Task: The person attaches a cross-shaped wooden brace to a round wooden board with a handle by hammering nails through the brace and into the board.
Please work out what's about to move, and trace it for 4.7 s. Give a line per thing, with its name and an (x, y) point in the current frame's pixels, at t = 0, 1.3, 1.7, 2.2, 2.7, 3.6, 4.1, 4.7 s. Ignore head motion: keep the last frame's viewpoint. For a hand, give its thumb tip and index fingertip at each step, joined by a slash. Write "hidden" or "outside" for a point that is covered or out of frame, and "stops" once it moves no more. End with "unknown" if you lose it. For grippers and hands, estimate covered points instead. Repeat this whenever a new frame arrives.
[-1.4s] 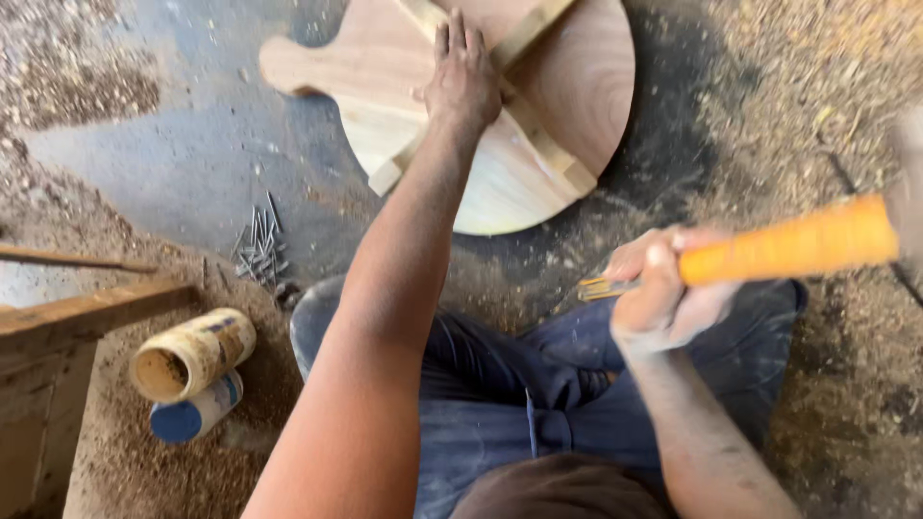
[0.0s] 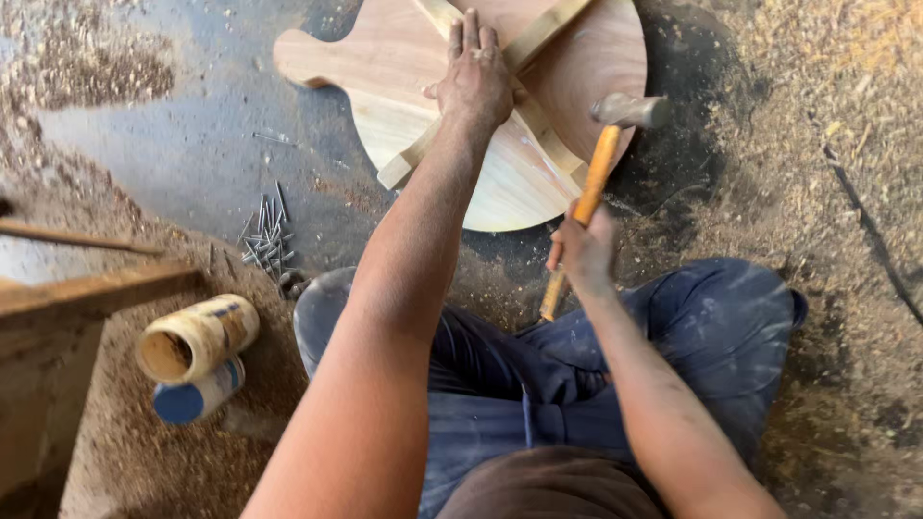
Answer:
hammer with orange handle: (596, 180) (546, 348) (557, 345) (563, 340) (551, 339) (530, 330) (538, 327) (545, 331)
left hand: (515, 100)/(484, 39) (271, 232)/(258, 225) (266, 237)/(254, 231) (278, 221)/(269, 217) (246, 219)/(246, 222) (259, 186)/(261, 187) (214, 229)/(201, 234) (251, 206)/(244, 205)
right hand: (562, 226)/(563, 222) (541, 334)/(552, 324) (545, 344)/(561, 329) (545, 333)/(559, 322) (536, 342)/(551, 319) (512, 345)/(523, 314) (523, 337)/(532, 313) (529, 327)/(540, 317)

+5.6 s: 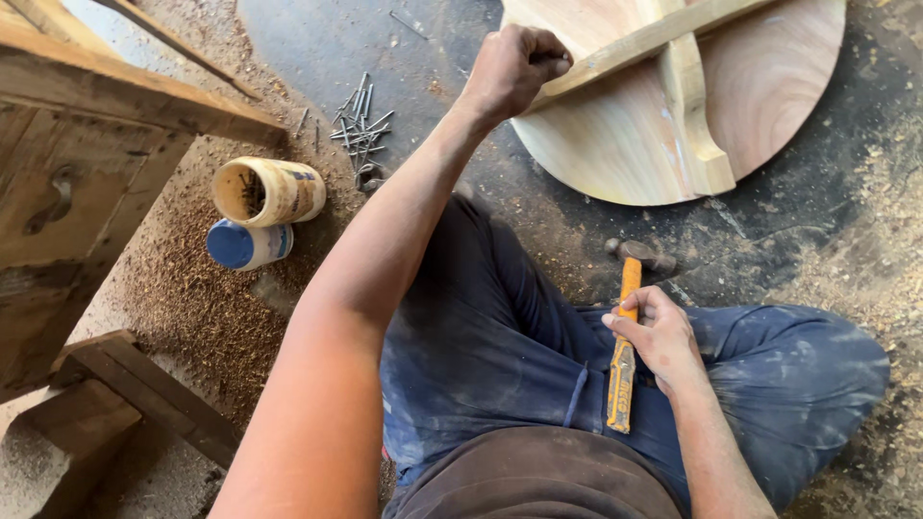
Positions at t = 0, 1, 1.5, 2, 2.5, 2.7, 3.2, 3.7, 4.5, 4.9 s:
hammer with orange handle: (627, 324) (707, 296) (656, 141) (648, 119) (660, 111) (607, 149) (702, 111) (820, 87) (606, 164) (743, 110)
steel nail: (567, 61) (564, 83) (569, 94) (565, 92) (562, 93) (554, 99) (576, 86) (576, 86) hidden hidden
left hand: (558, 62)/(561, 55) (561, 80)/(565, 81) (568, 84)/(574, 85) (564, 90)/(570, 88) (557, 93)/(564, 90) (551, 95)/(556, 91) (496, 60)/(486, 57) (492, 66)/(487, 60) (497, 70)/(492, 59) (492, 64)/(490, 57)
right hand: (608, 319)/(624, 307) (686, 376)/(676, 325) (641, 247)/(652, 234) (637, 232)/(646, 219) (637, 228)/(645, 211) (612, 230)/(621, 216) (651, 229)/(664, 213) (706, 217)/(724, 202) (616, 241)/(619, 227) (697, 226)/(704, 210)

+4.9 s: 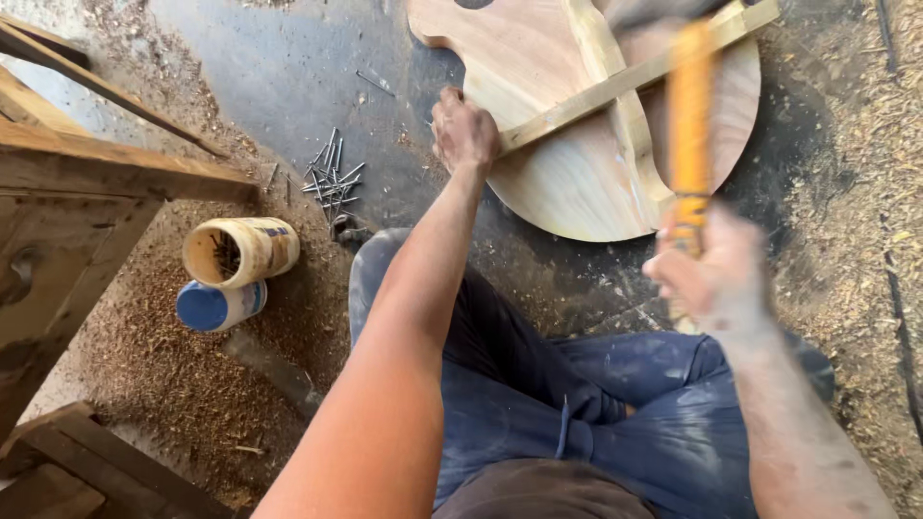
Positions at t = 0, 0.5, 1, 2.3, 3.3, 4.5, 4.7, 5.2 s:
hammer with orange handle: (691, 137) (620, 162) (581, 201) (587, 160) (557, 189) (590, 181) (677, 129) (613, 130)
right hand: (659, 246)/(664, 231) (630, 252)/(627, 241) (589, 261)/(594, 249) (594, 254)/(599, 235) (564, 247)/(573, 233) (574, 237)/(583, 227) (648, 226)/(654, 214) (597, 236)/(607, 218)

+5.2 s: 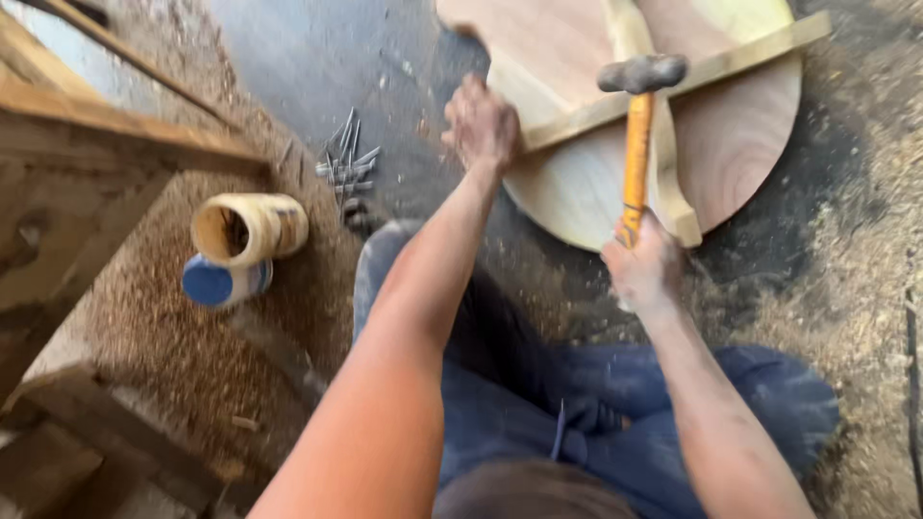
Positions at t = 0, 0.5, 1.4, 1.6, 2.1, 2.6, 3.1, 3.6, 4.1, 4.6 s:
hammer with orange handle: (636, 161) (619, 201) (639, 383) (634, 387) (627, 394) (618, 389) (618, 397) (617, 389) (619, 385) (622, 383)
round wooden board with cross brace: (643, 101) (643, 101) (643, 101) (643, 101) (643, 101) (611, 120) (608, 145) (608, 139) (618, 145) (626, 149)
left hand: (493, 116)/(480, 100) (488, 108)/(481, 98) (456, 134)/(468, 156) (450, 136)/(463, 153) (445, 135)/(466, 156) (501, 199)/(479, 163) (506, 215)/(503, 207) (514, 209)/(508, 198) (520, 202)/(518, 197) (520, 196)/(521, 191)
right hand: (611, 262)/(622, 245) (592, 260)/(601, 253) (634, 423)/(635, 415) (627, 426)/(630, 419) (620, 420)/(616, 397) (608, 419)/(609, 396) (602, 417)/(603, 399) (600, 412)/(605, 398) (602, 410)/(607, 396) (607, 406)/(612, 394)

